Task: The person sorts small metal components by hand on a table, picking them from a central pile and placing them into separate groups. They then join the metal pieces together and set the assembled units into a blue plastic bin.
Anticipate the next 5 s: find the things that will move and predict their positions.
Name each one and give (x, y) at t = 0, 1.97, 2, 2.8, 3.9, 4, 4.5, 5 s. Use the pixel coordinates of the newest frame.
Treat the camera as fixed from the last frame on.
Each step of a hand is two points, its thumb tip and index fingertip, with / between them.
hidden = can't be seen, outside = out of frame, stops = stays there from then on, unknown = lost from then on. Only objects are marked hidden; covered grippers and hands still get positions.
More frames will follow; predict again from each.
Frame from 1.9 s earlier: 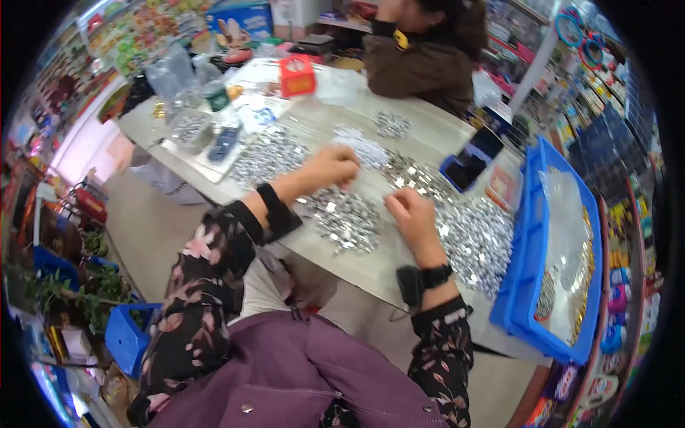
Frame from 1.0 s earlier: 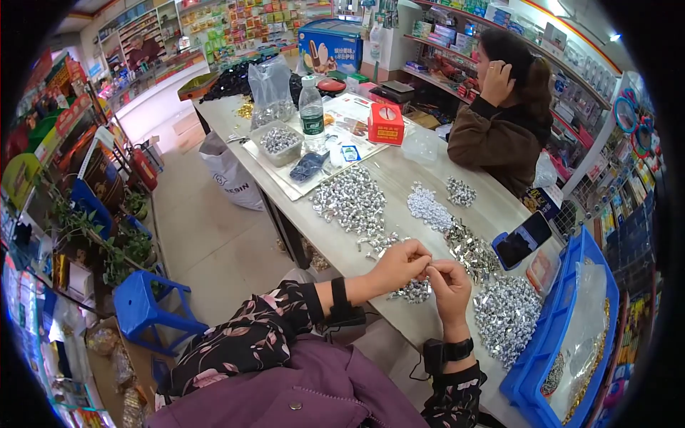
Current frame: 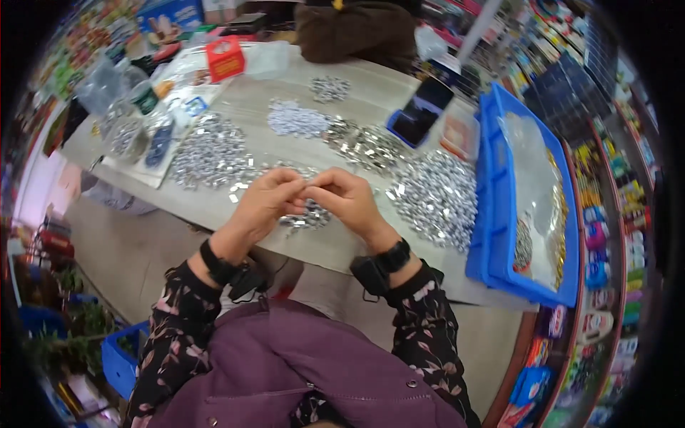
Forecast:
left hand: (300, 180)/(303, 183) (282, 172)/(283, 173) (274, 171)/(274, 171) (382, 181)/(387, 174) (306, 137)/(308, 135) (305, 138)/(306, 136) (302, 141)/(302, 138) (306, 145)/(309, 140)
right hand: (313, 194)/(311, 188) (341, 172)/(339, 170) (346, 168)/(345, 166) (346, 180)/(346, 171) (350, 175)/(356, 171) stops

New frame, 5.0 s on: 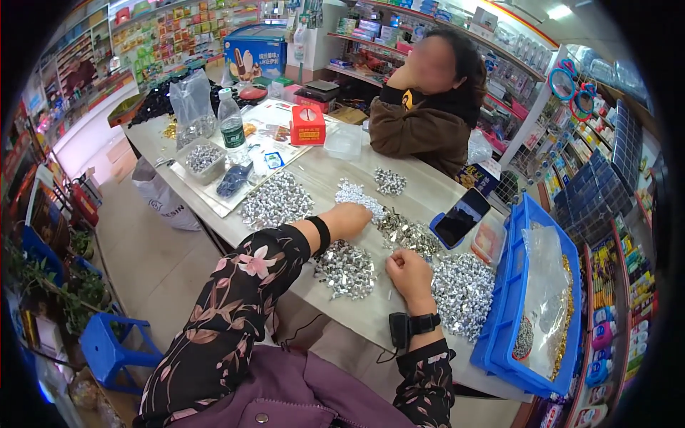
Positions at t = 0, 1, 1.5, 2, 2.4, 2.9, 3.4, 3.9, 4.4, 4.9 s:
small silver metal clip: (390, 255) (374, 261) (364, 264) (358, 266) (353, 268) hidden hidden hidden hidden hidden
small silver metal clip: hidden hidden hidden hidden hidden hidden (384, 257) (385, 257) (385, 257) (360, 265)
left hand: (358, 226)/(361, 222) (348, 255)/(351, 255) (357, 259)/(359, 260) (352, 267)/(350, 260) (351, 273)/(348, 268) (352, 270)/(348, 267) (333, 255)/(329, 248) (345, 217)/(341, 208) (343, 217)/(340, 215) (350, 240)/(349, 247)
right hand: (391, 259)/(396, 260) (387, 264)/(386, 260) (372, 268)/(370, 266) (357, 275)/(357, 266) (352, 276)/(351, 272) (352, 276)/(351, 271) (381, 264)/(386, 256) (381, 261)/(385, 262) (386, 261)/(390, 262) (364, 271)/(363, 265)

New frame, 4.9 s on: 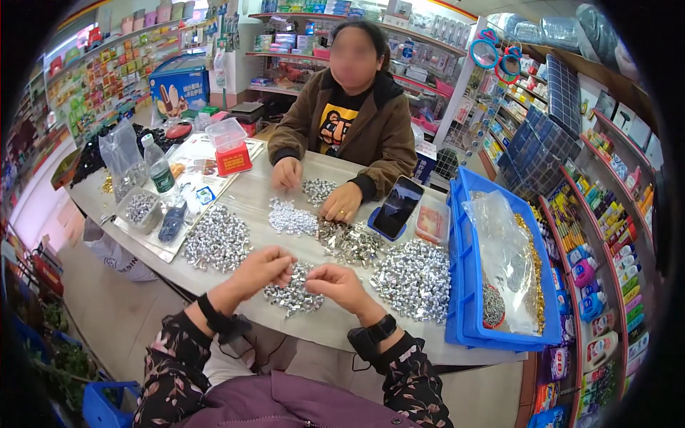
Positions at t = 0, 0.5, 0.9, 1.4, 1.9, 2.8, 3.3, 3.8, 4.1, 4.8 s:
small silver metal clip: hidden hidden hidden hidden hidden (335, 261) (322, 264) (304, 282) (299, 285) (307, 273)
left hand: (290, 258)/(291, 265) (294, 274)/(296, 274) (301, 274)/(304, 276) (305, 285)/(299, 282) (280, 274)/(276, 270) (279, 235)/(279, 234) (276, 230)/(274, 231) (290, 274)/(292, 277) (296, 275)/(296, 279) (309, 281)/(303, 278)
right hand: (311, 284)/(309, 279) (310, 286)/(306, 283) (316, 283)/(314, 280) (310, 289)/(309, 285) (337, 252)/(335, 243) (337, 265)/(338, 261) (327, 270)/(328, 262) (310, 287)/(307, 283) (307, 292)/(304, 287) (313, 287)/(310, 279)

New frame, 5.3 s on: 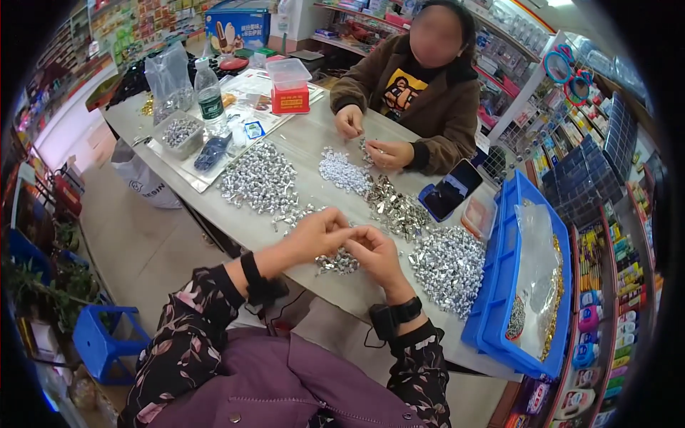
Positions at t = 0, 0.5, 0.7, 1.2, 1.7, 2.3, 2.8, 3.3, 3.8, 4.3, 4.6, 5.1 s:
small silver metal clip: hidden hidden (373, 225) (372, 228) (372, 225) (348, 239) (351, 238) (346, 231) hidden hidden hidden hidden
small silver metal clip: hidden hidden hidden hidden hidden hidden hidden hidden hidden hidden (377, 231) (374, 216)
left hand: (350, 233)/(344, 234) (327, 183)/(326, 180) (318, 178)/(319, 177) (321, 185)/(320, 183) (322, 183)/(322, 179) (346, 225)/(347, 231) (346, 226)/(346, 232) (350, 240)/(345, 234) (350, 240)/(343, 234) (341, 190)/(342, 187) (338, 193)/(337, 189) (333, 214)/(330, 215)
right hand: (351, 242)/(349, 233) (378, 237)/(381, 231) (376, 231)/(380, 226) (374, 233)/(380, 230) (372, 232)/(379, 231) (354, 246)/(351, 243) (359, 245)/(359, 242) (352, 245)/(350, 235) (347, 245)/(345, 240) (394, 225)/(395, 223) (380, 236)/(383, 231) (376, 228)/(376, 225)

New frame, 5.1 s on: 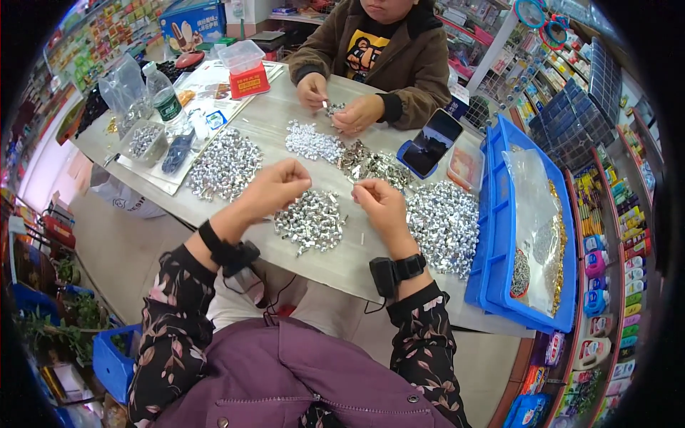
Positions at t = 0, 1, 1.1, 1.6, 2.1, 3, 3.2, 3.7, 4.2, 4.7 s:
small silver metal clip: (352, 182) (321, 206) (324, 202) (329, 202) hidden hidden hidden hidden hidden hidden
small silver metal clip: hidden hidden hidden hidden hidden (355, 195) (349, 196) (328, 206) stops
small white plastic insert: hidden hidden hidden hidden hidden hidden (310, 190) (323, 206) (323, 201) hidden
left hand: (307, 186)/(305, 187) (319, 207)/(317, 208) (326, 207)/(319, 204) (337, 204)/(327, 197) (317, 159)/(318, 156) (309, 174)/(308, 175) (305, 190)/(307, 191) (317, 202)/(321, 203) (315, 199)/(319, 198) (327, 212)/(321, 208)
right hand: (357, 193)/(356, 190) (327, 213)/(325, 207) (331, 213)/(328, 206) (334, 210)/(331, 205) (358, 199)/(361, 198) (358, 201)/(363, 200) (356, 201)/(359, 198) (337, 212)/(334, 207) (334, 211)/(332, 208) (331, 216)/(327, 209)

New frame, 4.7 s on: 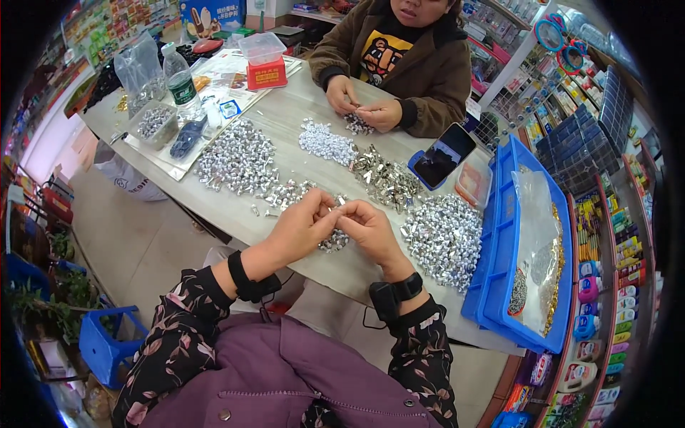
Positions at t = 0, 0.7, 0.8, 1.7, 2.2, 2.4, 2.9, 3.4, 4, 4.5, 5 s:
small silver metal clip: (338, 203) (320, 177) (318, 176) hidden hidden hidden hidden hidden hidden hidden hidden
small silver metal clip: hidden hidden hidden hidden (373, 200) (372, 199) (356, 182) (334, 202) (336, 204) (333, 211) hidden
left hand: (336, 214)/(330, 209) (312, 170)/(319, 176) (309, 170)/(317, 174) (322, 154)/(320, 152) (316, 160)/(316, 158) (316, 161)/(317, 158) (326, 180)/(327, 182) (325, 192)/(331, 193) (327, 196)/(331, 197) (330, 210)/(330, 209) (328, 179)/(324, 178)
right hand: (340, 219)/(336, 211) (379, 200)/(382, 193) (378, 203)/(382, 197) (376, 209)/(382, 207) (376, 211)/(381, 208) (375, 206)/(377, 204) (363, 196)/(363, 187) (352, 210)/(341, 203) (346, 214)/(341, 206) stops

